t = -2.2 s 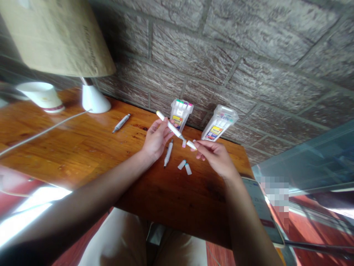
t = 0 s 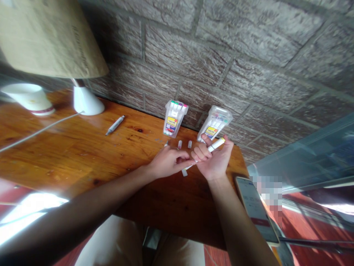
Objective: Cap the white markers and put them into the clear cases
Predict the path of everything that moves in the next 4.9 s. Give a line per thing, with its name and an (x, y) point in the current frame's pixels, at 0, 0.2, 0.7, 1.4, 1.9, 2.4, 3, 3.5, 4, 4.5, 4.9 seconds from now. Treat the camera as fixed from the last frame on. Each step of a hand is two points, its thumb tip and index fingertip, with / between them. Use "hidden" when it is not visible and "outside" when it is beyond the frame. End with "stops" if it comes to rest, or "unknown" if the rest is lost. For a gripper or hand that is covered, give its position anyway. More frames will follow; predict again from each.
white marker with yellow ends: (204, 155) (205, 155) (205, 155) (206, 150) (207, 153) (203, 142) (199, 138) (200, 136) (200, 136) (201, 133) (206, 115)
white cap with yellow end: (218, 143) (219, 144) (222, 144) (222, 140) (224, 145) (217, 131) (210, 126) (209, 121) (210, 121) (212, 120) (225, 101)
left hand: (194, 163)/(188, 165) (194, 162)/(188, 165) (193, 159)/(181, 166) (192, 164)/(182, 168) (194, 166)/(184, 170) (191, 154)/(191, 155) (192, 154)/(191, 149) (194, 154)/(197, 156) (194, 154)/(197, 155) (190, 151)/(192, 152) (181, 137)/(183, 139)
right hand: (227, 133)/(204, 138) (230, 132)/(209, 144) (231, 132)/(210, 143) (235, 131)/(211, 143) (234, 134)/(213, 144) (207, 132)/(202, 131) (193, 141)/(197, 138) (196, 141)/(197, 132) (200, 137)/(198, 133) (199, 138)/(199, 133) (209, 109)/(229, 93)

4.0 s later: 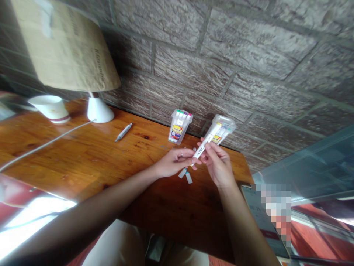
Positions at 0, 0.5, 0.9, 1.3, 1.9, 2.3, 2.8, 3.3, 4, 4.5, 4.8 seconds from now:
white marker with yellow ends: (205, 144) (206, 141) (211, 124) (205, 102) (185, 128) (184, 129) (184, 129) (184, 129) hidden hidden hidden
white cap with yellow end: (215, 130) (217, 129) (229, 112) (219, 94) (190, 116) (188, 119) (188, 119) (188, 119) hidden hidden hidden
white marker with teal tips: (124, 132) (124, 132) (124, 132) (124, 132) (124, 132) (124, 132) (124, 132) (124, 132) (138, 134) (173, 142) (184, 155)
white cap with teal end: (183, 173) (183, 173) (183, 173) (183, 173) (183, 173) (183, 173) (183, 173) (184, 172) (185, 170) (189, 166) (198, 155)
left hand: (201, 161)/(203, 162) (196, 158)/(198, 159) (187, 145)/(189, 146) (183, 141)/(182, 150) (175, 134)/(176, 141) (154, 127)/(155, 127) (172, 146)/(163, 152) (177, 157)/(165, 160) (138, 136)/(138, 134) (174, 142)/(176, 134) (186, 157)/(188, 151)
right hand: (206, 146)/(203, 141) (205, 146)/(205, 141) (214, 120)/(232, 104) (208, 97)/(223, 90) (190, 114)/(190, 112) (192, 111)/(190, 112) (190, 154)/(189, 155) (178, 176)/(181, 166) (180, 175)/(181, 166) (184, 169)/(185, 163) (194, 159)/(195, 154)

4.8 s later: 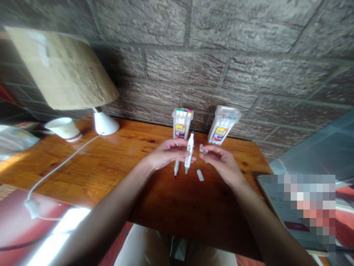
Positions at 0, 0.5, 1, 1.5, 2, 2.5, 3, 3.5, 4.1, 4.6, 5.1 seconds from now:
white marker with teal tips: (189, 153) (190, 157) (189, 156) (189, 156) (190, 159) (191, 162) (191, 163) (191, 161) (193, 160) (198, 157) (201, 155)
white cap with teal end: (204, 151) (211, 152) (203, 151) (206, 149) (207, 148) (211, 143) (208, 146) (206, 151) (207, 148) (208, 147) (211, 142)
left hand: (191, 155)/(192, 148) (192, 161)/(194, 153) (191, 161)/(191, 151) (192, 160)/(191, 153) (193, 160)/(197, 154) (194, 164)/(198, 160) (195, 166)/(199, 161) (195, 166)/(199, 160) (196, 164)/(199, 159) (197, 167)/(199, 165) (199, 165)/(202, 169)
right hand: (200, 156)/(201, 150) (203, 154)/(205, 150) (205, 151)/(202, 147) (207, 151)/(202, 146) (212, 146)/(205, 146) (215, 144)/(208, 143) (211, 145)/(205, 146) (203, 150)/(204, 159) (197, 157)/(197, 157) (198, 156)/(200, 157) (202, 153)/(203, 140)

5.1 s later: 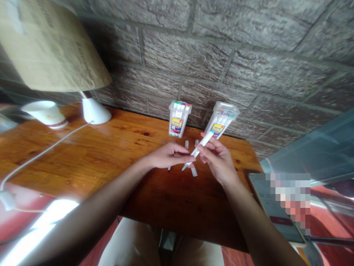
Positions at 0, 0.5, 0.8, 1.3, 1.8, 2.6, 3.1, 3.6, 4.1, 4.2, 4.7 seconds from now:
white marker with teal tips: (197, 151) (202, 155) (205, 165) (208, 168) (203, 164) (183, 133) (179, 131) stops
white cap with teal end: (208, 137) (211, 142) (216, 148) (221, 151) (215, 148) (178, 117) (172, 116) (170, 115) (164, 116) (163, 115) (164, 118)
white cap with teal end: (194, 171) (194, 171) hidden hidden hidden (199, 177) (201, 164) (205, 152) (199, 148) (198, 147) (195, 144)
left hand: (194, 161)/(197, 165) (200, 170)/(197, 173) unknown
right hand: (198, 148)/(200, 136) (229, 134)/(203, 133) (220, 137)/(202, 136) (222, 139)/(207, 140) (217, 136)/(208, 141) (189, 171)/(190, 171) (202, 156)/(197, 151) (206, 144)/(203, 143) (203, 143)/(202, 142) (203, 142)/(202, 141) (200, 145)/(200, 142)

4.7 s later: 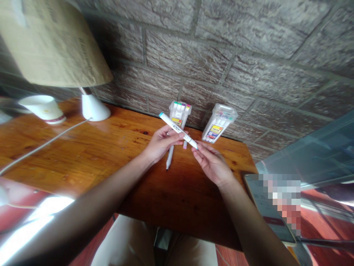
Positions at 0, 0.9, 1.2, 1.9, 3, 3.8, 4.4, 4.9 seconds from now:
white marker with teal tips: (177, 129) (191, 143) (197, 146) (202, 148) (206, 148) (211, 160) (206, 154) (213, 110)
white cap with teal end: (164, 117) (173, 139) hidden hidden hidden hidden (195, 165) (189, 113)
white cap with teal end: (194, 144) (215, 149) (220, 147) (219, 145) (225, 143) (227, 150) (219, 142) (239, 107)
left hand: (185, 135)/(183, 131) (191, 145)/(192, 138) (192, 149)/(193, 145) (195, 154)/(199, 155) (196, 155)/(196, 155) (199, 166)/(194, 168) (177, 143)/(169, 150) (180, 145)/(173, 151)
right hand: (199, 146)/(198, 142) (200, 147)/(202, 140) (201, 148)/(203, 141) (197, 154)/(198, 138) (237, 133)/(212, 145) (233, 140)/(218, 142) (219, 133)/(212, 140) (220, 107)/(226, 100)

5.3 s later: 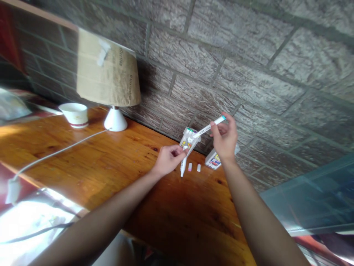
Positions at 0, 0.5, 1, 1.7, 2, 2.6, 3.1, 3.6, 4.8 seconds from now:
white marker with teal tips: (207, 129) (192, 144) (194, 141) (206, 132) (207, 131) (192, 144) (195, 144) hidden hidden
white cap with teal end: (221, 120) (198, 134) (202, 130) (218, 126) (218, 127) hidden hidden hidden hidden
white marker with dark tip: (184, 163) (180, 155) (180, 155) (182, 157) (182, 157) (182, 157) (187, 160) (189, 163) (195, 179)
white cap with pink end: (190, 167) (190, 167) (190, 167) (190, 167) (190, 167) (190, 167) (190, 167) (189, 169) (219, 166)
left hand: (189, 151)/(183, 158) (183, 147)/(181, 153) (183, 147)/(181, 153) (184, 149)/(181, 154) (184, 149)/(181, 154) (184, 150)/(181, 155) (188, 151)/(185, 155) (192, 154)/(187, 158) (202, 178)/(197, 179)
right hand: (212, 123)/(221, 113) (195, 133)/(195, 130) (202, 129)/(203, 124) (218, 125)/(220, 122) (219, 124)/(221, 122) (198, 132)/(195, 131) (201, 152)/(199, 153) (189, 173)/(185, 174) (221, 159)/(216, 164)

